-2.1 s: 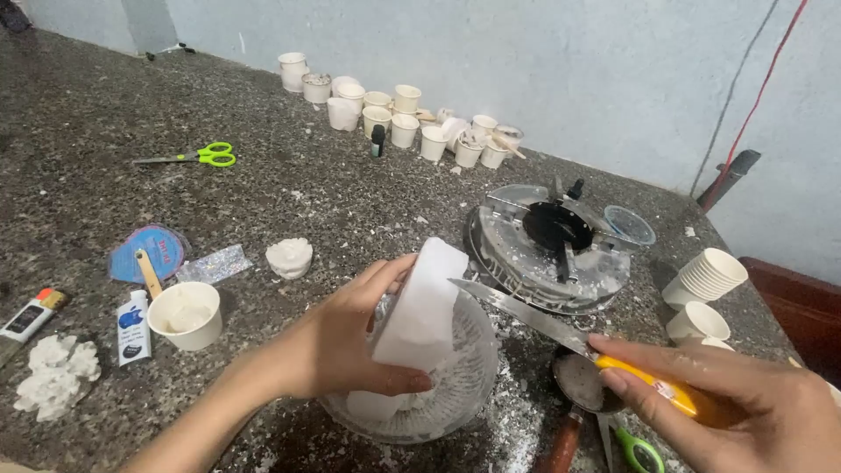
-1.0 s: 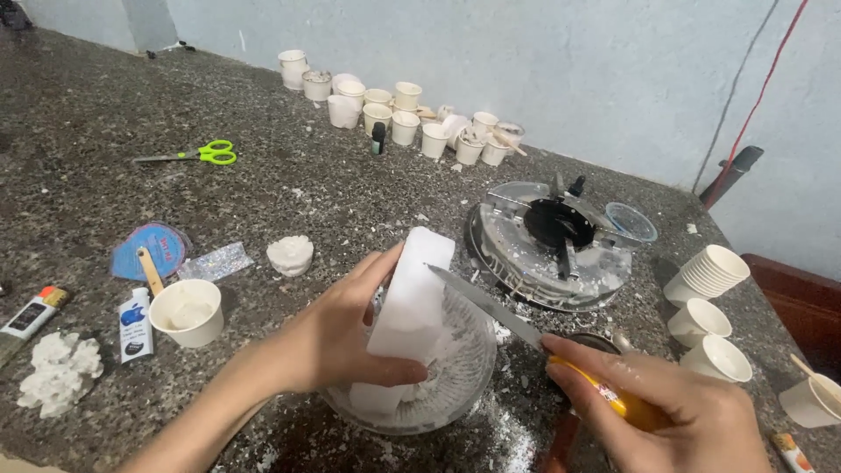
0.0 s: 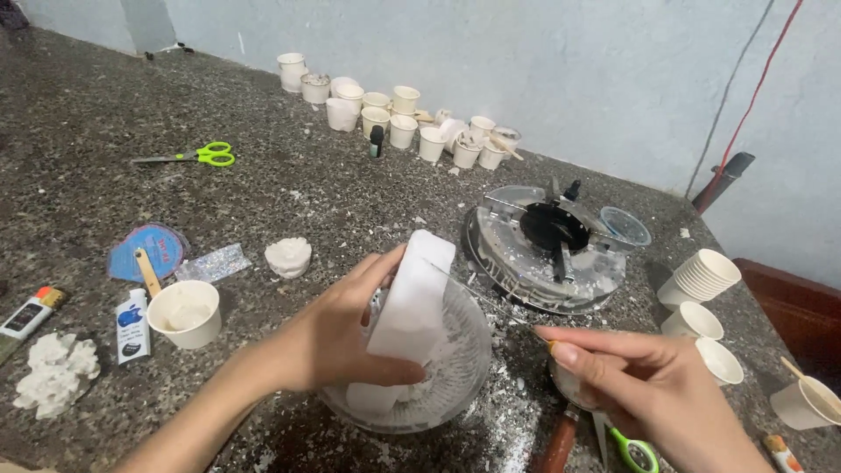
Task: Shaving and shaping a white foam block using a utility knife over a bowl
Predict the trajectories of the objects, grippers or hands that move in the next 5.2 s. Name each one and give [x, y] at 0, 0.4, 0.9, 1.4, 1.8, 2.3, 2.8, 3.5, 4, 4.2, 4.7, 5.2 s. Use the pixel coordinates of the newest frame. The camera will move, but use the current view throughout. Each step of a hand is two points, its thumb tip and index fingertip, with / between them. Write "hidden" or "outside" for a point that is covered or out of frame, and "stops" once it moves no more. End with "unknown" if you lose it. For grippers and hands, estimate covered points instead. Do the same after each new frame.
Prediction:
white foam block: [409, 315] [409, 315] [409, 316] [408, 315] [408, 316] [408, 317] [413, 323] [422, 335] stops
yellow-handled knife: [541, 339] [574, 349] [578, 345] [567, 347] [560, 345] [555, 345] [543, 342] [592, 362] [584, 362] [577, 360] [568, 355] [560, 353]
left hand: [426, 386]/[404, 242] [425, 384]/[409, 241] [426, 385]/[411, 241] [425, 386]/[410, 241] [424, 385]/[413, 239] [423, 388]/[414, 240] [427, 393]/[423, 248] [437, 405]/[433, 255] stops
right hand: [559, 355]/[539, 337] [586, 372]/[578, 346] [589, 369]/[584, 342] [582, 375]/[570, 345] [576, 372]/[567, 341] [560, 367]/[554, 337] [553, 366]/[542, 339] [608, 391]/[592, 358] [601, 389]/[583, 358] [593, 391]/[579, 358] [585, 383]/[571, 351] [576, 380]/[562, 349]

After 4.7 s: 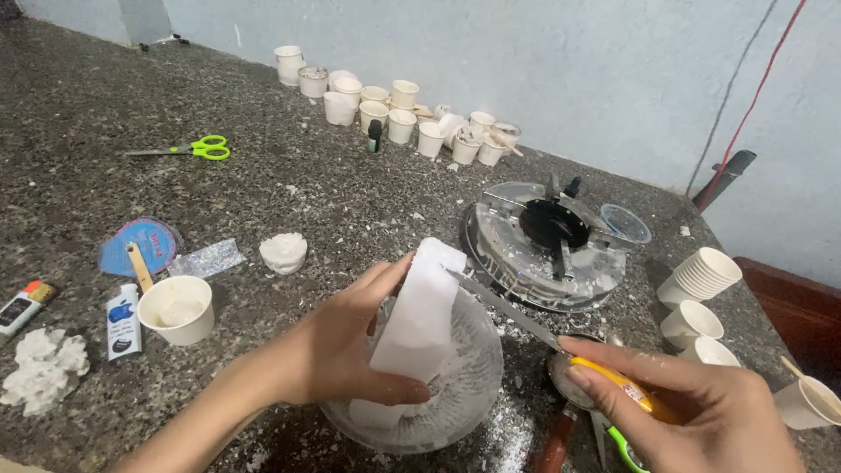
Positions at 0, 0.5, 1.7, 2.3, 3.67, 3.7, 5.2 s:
yellow-handled knife: [565, 353] [557, 351] [572, 346] [590, 359] [574, 354] [574, 354] [608, 365]
right hand: [583, 382]/[568, 349] [573, 379]/[559, 347] [586, 364]/[565, 337] [604, 385]/[589, 350] [584, 377]/[569, 349] [583, 376]/[568, 348] [616, 391]/[606, 357]

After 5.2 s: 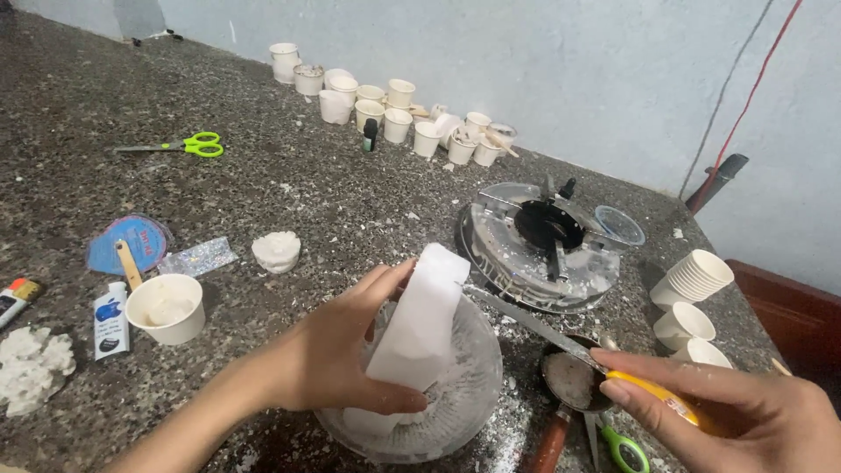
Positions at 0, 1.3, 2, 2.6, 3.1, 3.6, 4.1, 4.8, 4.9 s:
yellow-handled knife: [602, 368] [560, 358] [547, 350] [578, 356] [548, 346] [577, 359] [549, 355] [498, 349] [503, 349]
left hand: [431, 408]/[427, 258] [428, 402]/[435, 269] [431, 417]/[435, 267] [434, 410]/[424, 257] [432, 408]/[422, 256] [436, 408]/[424, 250] [444, 399]/[438, 275] [445, 423]/[425, 292] [444, 425]/[422, 290]
right hand: [610, 394]/[600, 360] [574, 386]/[565, 348] [556, 372]/[543, 340] [593, 387]/[577, 349] [558, 376]/[544, 334] [595, 391]/[578, 353] [557, 384]/[530, 348] [513, 392]/[498, 351] [513, 391]/[501, 351]

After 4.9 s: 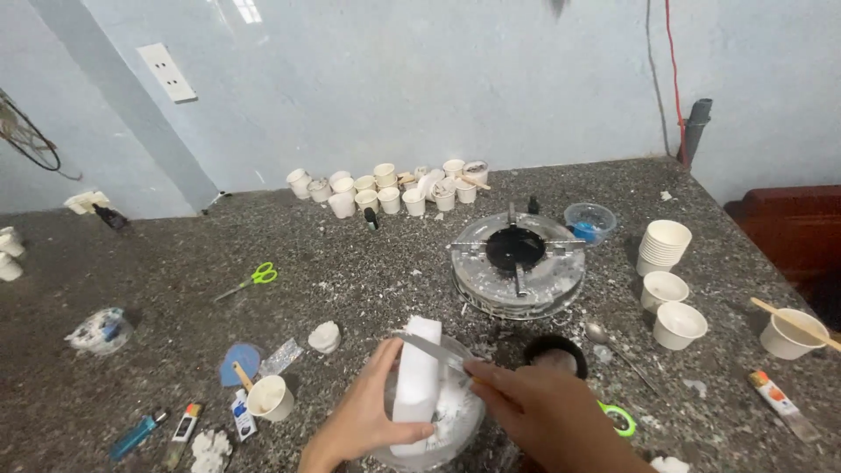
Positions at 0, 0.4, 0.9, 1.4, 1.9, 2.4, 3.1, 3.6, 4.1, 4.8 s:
white foam block: [417, 381] [412, 380] [407, 379] [392, 362] [397, 363] [390, 363] [401, 363] [403, 364] [397, 361] [407, 367]
yellow-handled knife: [468, 367] [496, 390] [486, 399] [485, 387] [477, 393] [462, 393] [502, 389] [485, 398] [477, 389] [521, 416]
left hand: [439, 429]/[412, 338] [436, 428]/[403, 332] [442, 419]/[382, 338] [414, 374]/[372, 342] [414, 374]/[378, 344] [410, 376]/[373, 355] [424, 377]/[384, 354] [423, 378]/[382, 352] [420, 380]/[381, 353] [437, 377]/[389, 358]
right hand: [480, 394]/[468, 368] [511, 410]/[491, 390] [498, 418]/[482, 403] [499, 408]/[484, 382] [488, 417]/[475, 385] [472, 419]/[460, 390] [514, 409]/[502, 383] [497, 420]/[487, 391] [486, 411]/[478, 383] [526, 455]/[517, 436]

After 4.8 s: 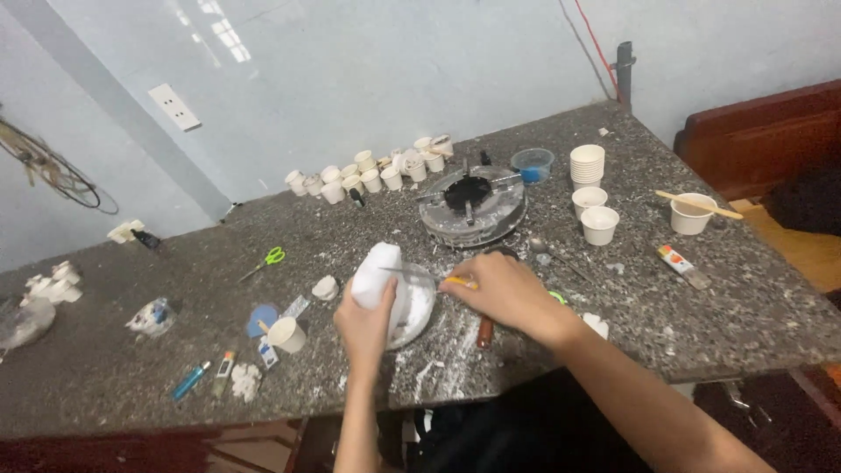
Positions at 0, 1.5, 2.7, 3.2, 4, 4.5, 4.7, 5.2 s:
white foam block: [376, 277] [332, 274] [393, 336] [403, 340] [356, 302] [353, 262] [344, 334] [367, 343]
yellow-handled knife: [444, 277] [444, 271] [456, 250] [460, 308] [463, 273] [438, 233] [427, 297] [395, 339]
clear plastic bowl: [396, 306] [390, 305] [388, 271] stops
left hand: [397, 279]/[364, 275] [336, 261]/[306, 265] [404, 347]/[392, 312] [418, 347]/[388, 322] [380, 313]/[342, 284] [379, 267]/[350, 246] [365, 336]/[336, 315] [383, 352]/[348, 342]
right hand: [446, 297]/[448, 297] [430, 298]/[434, 302] [449, 256]/[451, 281] [466, 311]/[449, 339] [467, 276]/[468, 303] [437, 244]/[435, 261] [433, 306]/[432, 322] [395, 353]/[412, 354]

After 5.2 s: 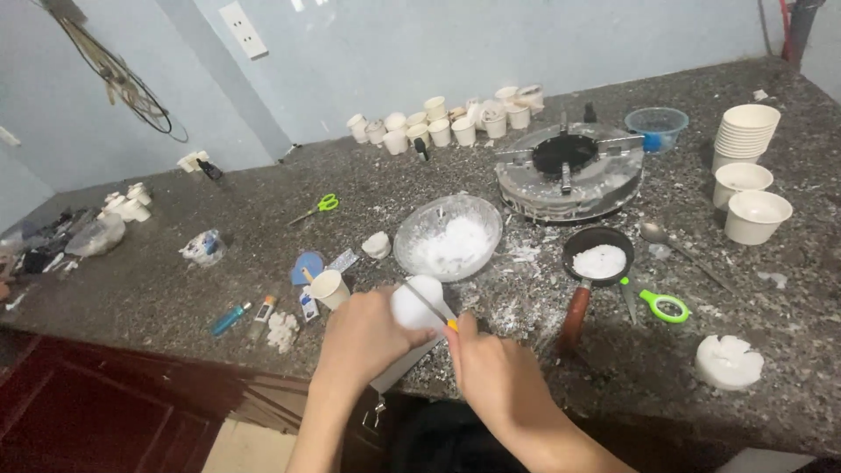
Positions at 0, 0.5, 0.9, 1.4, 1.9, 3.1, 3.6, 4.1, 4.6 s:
white foam block: [415, 319] [415, 320] [413, 317] [415, 320] [415, 317] [402, 307] stops
yellow-handled knife: [448, 321] [451, 332] [448, 319] [441, 312] [446, 317] [434, 306] [431, 323] [436, 312] [397, 246]
left hand: [433, 334]/[393, 314] [418, 336]/[398, 324] [414, 336]/[395, 321] [419, 346]/[397, 317] [420, 332]/[393, 308] [421, 324]/[388, 296] [419, 326]/[388, 297] [418, 325]/[388, 294] [414, 319]/[383, 296]
right hand: [446, 337]/[467, 341] [446, 353]/[467, 369] [441, 336]/[464, 353] [434, 316]/[453, 338] [441, 324]/[461, 344] [427, 313]/[450, 330] [448, 344]/[440, 321] [449, 353]/[446, 336] [396, 230]/[414, 232]

